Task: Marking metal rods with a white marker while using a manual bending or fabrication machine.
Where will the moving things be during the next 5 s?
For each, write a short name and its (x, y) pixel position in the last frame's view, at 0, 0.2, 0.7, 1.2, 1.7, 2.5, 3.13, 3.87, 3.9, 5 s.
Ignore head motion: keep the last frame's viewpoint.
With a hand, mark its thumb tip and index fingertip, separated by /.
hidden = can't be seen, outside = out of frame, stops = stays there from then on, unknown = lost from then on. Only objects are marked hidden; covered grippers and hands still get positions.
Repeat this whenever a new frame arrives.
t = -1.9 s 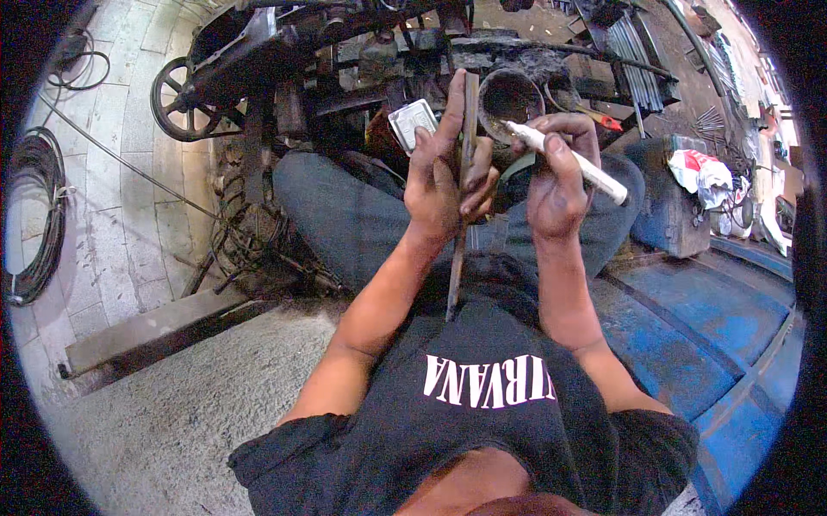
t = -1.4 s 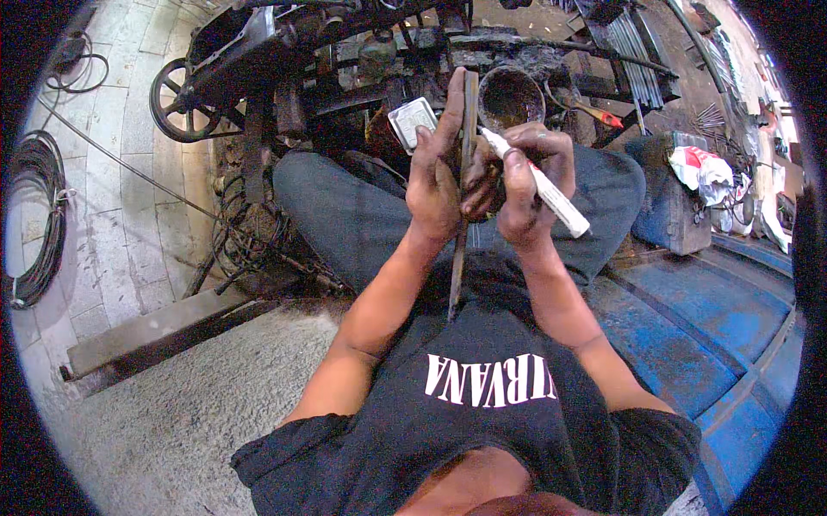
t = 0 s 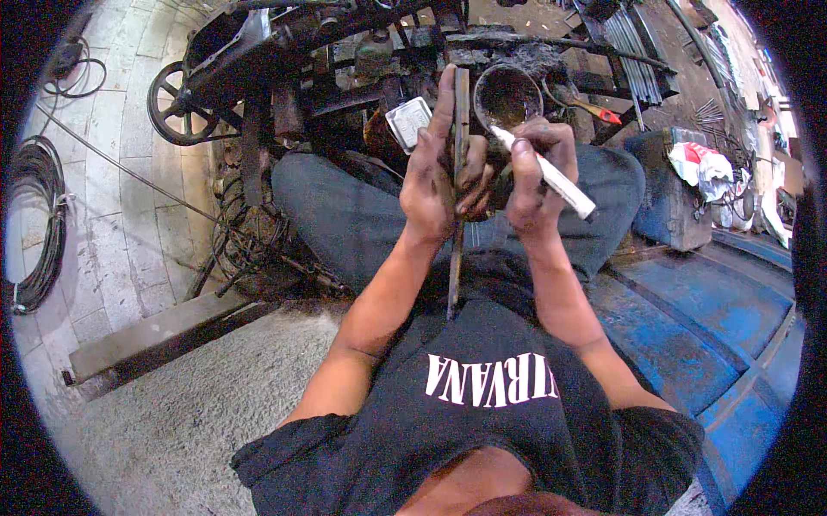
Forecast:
left hand: (416, 127)/(454, 81) (468, 133)/(471, 113) (472, 148)/(484, 153) (468, 147)/(487, 153) (463, 146)/(488, 157) (466, 149)/(489, 166) (470, 152)/(479, 161) (461, 148)/(481, 164) (460, 148)/(481, 165) (471, 153)/(473, 162)
right hand: (517, 144)/(522, 136) (531, 144)/(533, 135) (522, 150)/(526, 140) (531, 148)/(534, 141) (528, 158)/(533, 147) (531, 154)/(537, 146) (528, 154)/(532, 144) (519, 157)/(522, 145) stops

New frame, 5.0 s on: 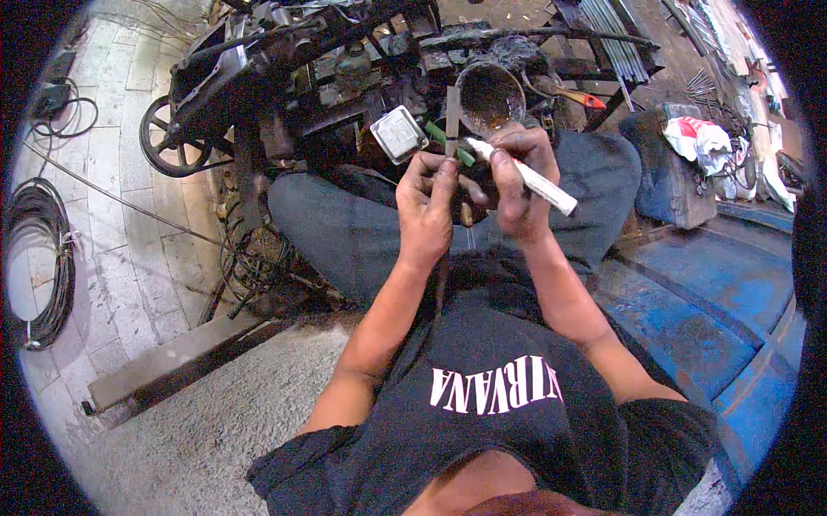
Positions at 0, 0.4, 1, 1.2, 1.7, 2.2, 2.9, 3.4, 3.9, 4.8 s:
white marker pen: (523, 174) (525, 174) (530, 175) (531, 178) (523, 177) (564, 154) (646, 143) (620, 105) (560, 127) (543, 143)
thin metal rod: (450, 203) (447, 201) (444, 201) (443, 201) (452, 199) (460, 147) (524, 162) (476, 153) (449, 191) (459, 212)
left hand: (449, 159)/(454, 167) (440, 156)/(459, 170) (425, 155)/(455, 172) (427, 153)/(456, 169) (434, 155)/(464, 174) (459, 73)/(464, 87) (477, 120)/(510, 87) (509, 126)/(475, 39) (457, 120)/(429, 72) (415, 122)/(455, 90)
right hand: (499, 154)/(500, 145) (502, 151)/(503, 143) (506, 154)/(507, 145) (507, 158)/(506, 147) (497, 156)/(499, 146) (546, 121)/(530, 113) (626, 125)/(636, 99) (586, 66)/(600, 35) (536, 114)/(538, 87) (525, 129)/(509, 123)

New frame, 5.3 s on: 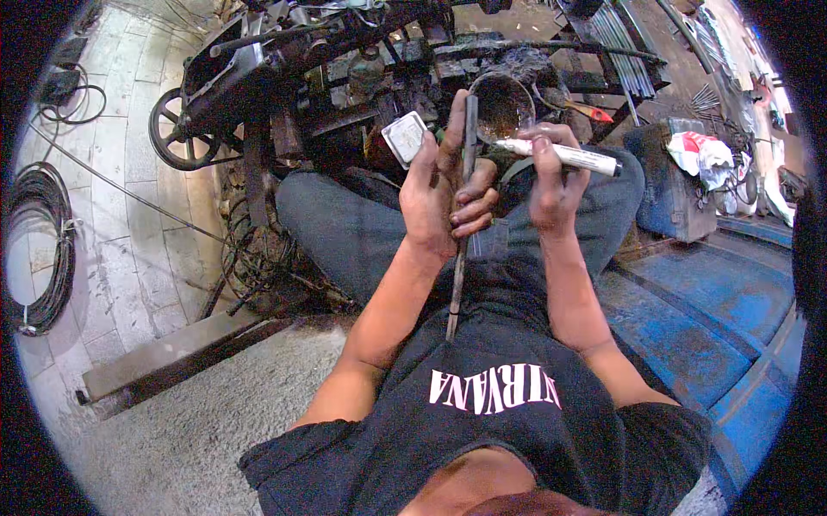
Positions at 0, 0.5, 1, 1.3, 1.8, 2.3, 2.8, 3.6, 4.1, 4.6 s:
white marker pen: (561, 155) (550, 159) (565, 162) (559, 173) (560, 176) (557, 171) (558, 168) (570, 168) (584, 160) (572, 162)
thin metal rod: (464, 221) (460, 218) (472, 226) (470, 226) (473, 226) (474, 225) (476, 224) (466, 220) (456, 157) (482, 198)
left hand: (425, 129)/(466, 99) (454, 147)/(466, 105) (472, 156)/(491, 161) (474, 171)/(495, 171) (486, 184)/(488, 173) (479, 181)/(483, 176) (475, 176)/(483, 172) (479, 172)/(477, 167) (447, 77)/(461, 82) (492, 149)/(502, 150)
right hand: (540, 137)/(527, 133) (529, 144)/(519, 143) (547, 145)/(534, 143) (536, 156)/(527, 151) (539, 161)/(528, 157) (539, 157)/(528, 153) (537, 155)/(528, 153) (553, 150)/(542, 149) (574, 142)/(556, 138) (549, 142)/(538, 132)

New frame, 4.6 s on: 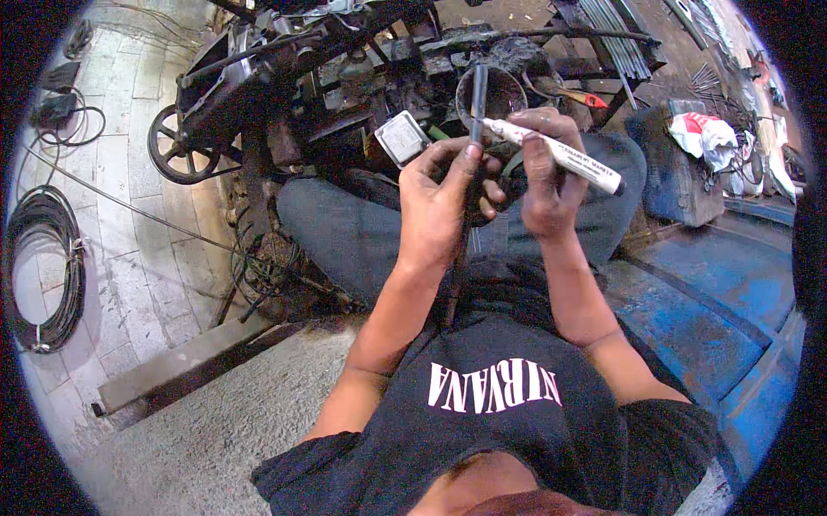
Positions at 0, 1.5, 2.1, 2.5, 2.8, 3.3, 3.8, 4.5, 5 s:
white marker pen: (557, 154) (556, 151) (567, 154) (662, 188) (673, 218) (668, 214) (622, 152) (616, 118) (625, 129)
thin metal rod: (468, 196) (466, 196) (519, 105) (602, 119) (632, 112) (631, 108) (598, 88) (594, 64) (599, 71)
left hand: (474, 146)/(486, 145) (474, 148)/(481, 151) (522, 42)/(523, 50) (596, 64)/(598, 78) (621, 63)/(622, 71) (609, 76)/(615, 73) (595, 82)/(579, 62) (600, 78)/(584, 51) (592, 72)/(578, 49)
right hand: (531, 135)/(519, 125) (534, 133)/(526, 125) (541, 138)/(549, 120) (651, 166)/(645, 154) (662, 194)/(659, 186) (660, 191)/(657, 186) (620, 135)/(625, 133) (607, 118)/(626, 107) (620, 127)/(632, 120)

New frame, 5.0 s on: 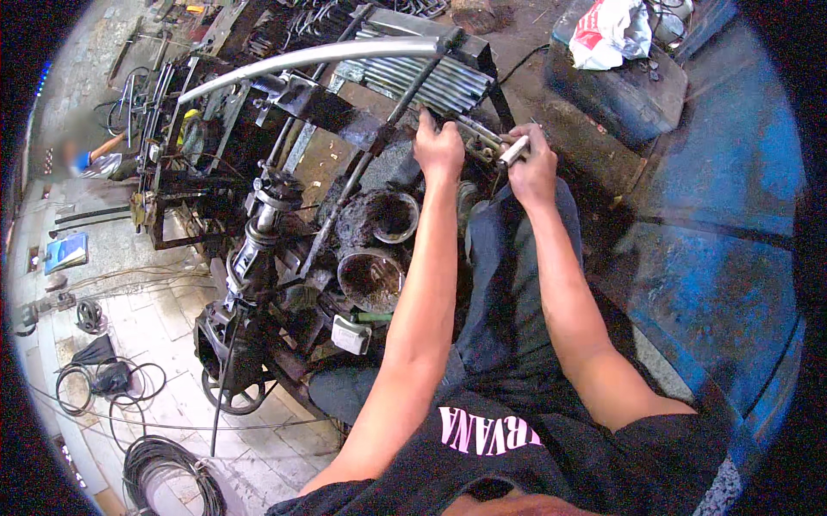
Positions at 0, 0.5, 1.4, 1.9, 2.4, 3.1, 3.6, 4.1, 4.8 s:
white marker pen: (517, 148) (527, 135) (597, 141) (527, 111) (481, 117) (561, 87) (596, 161) (405, 195) (400, 193)
red-handled brush: (483, 125) (483, 125) (483, 125) (483, 125) (478, 118) (553, 81) (548, 156) (356, 228) (353, 227)
left hand: (449, 123)/(425, 107) (450, 126)/(423, 103) (528, 175)/(530, 162) (556, 137)/(544, 122) (551, 108)/(534, 105) (569, 136)/(546, 110) (533, 279)/(511, 218) (328, 322)/(314, 307) (337, 309)/(323, 293)
right hand: (511, 150)/(515, 134) (517, 126)/(526, 122) (589, 123)/(594, 119) (523, 110)/(526, 105) (485, 118)/(482, 112) (547, 85)/(553, 78) (558, 143)/(584, 148) (377, 184)/(389, 176) (385, 200)/(387, 184)

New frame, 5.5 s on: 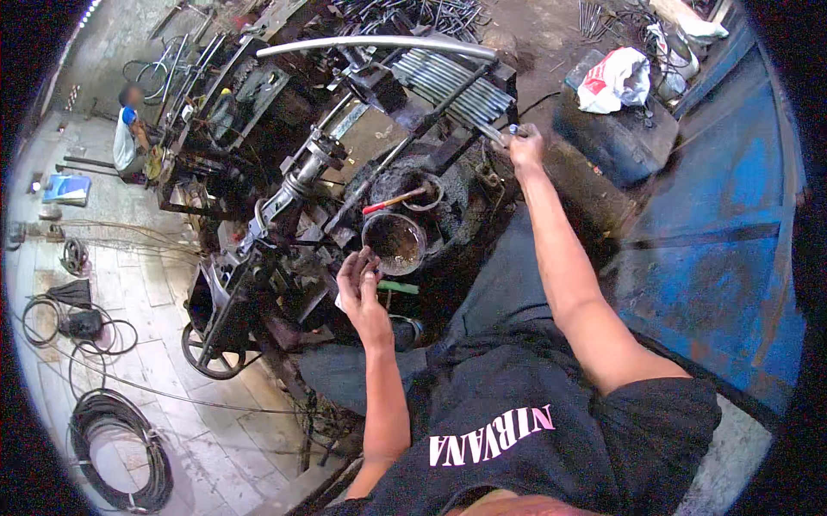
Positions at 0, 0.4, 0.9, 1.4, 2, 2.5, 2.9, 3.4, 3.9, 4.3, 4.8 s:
white marker pen: (516, 130) (503, 119) (519, 113) (541, 128) (605, 222) (473, 262) (462, 250) (438, 251) (446, 251) (448, 247) (404, 195)
thin metal rod: hidden hidden hidden (469, 104) (526, 156) (316, 274) (319, 254) (298, 251) (294, 238) (314, 243) (339, 255)
left hand: (368, 273)/(357, 254) (371, 270)/(360, 252) (366, 275)/(353, 256) (364, 272)/(354, 252) (461, 201)/(433, 169) (274, 255)/(284, 238) (293, 229)/(308, 219) (270, 233)/(283, 223) (281, 220)/(248, 207) (301, 211)/(269, 191) (282, 225)/(313, 178)
right hand: (504, 136)/(514, 130) (494, 124)/(503, 118) (499, 115)/(506, 113) (522, 126)/(530, 123) (583, 217)/(591, 214) (455, 260)/(450, 269) (443, 245)/(439, 255) (422, 249)/(423, 257) (430, 249)/(432, 256) (433, 246)/(433, 253) (382, 181)/(375, 167)

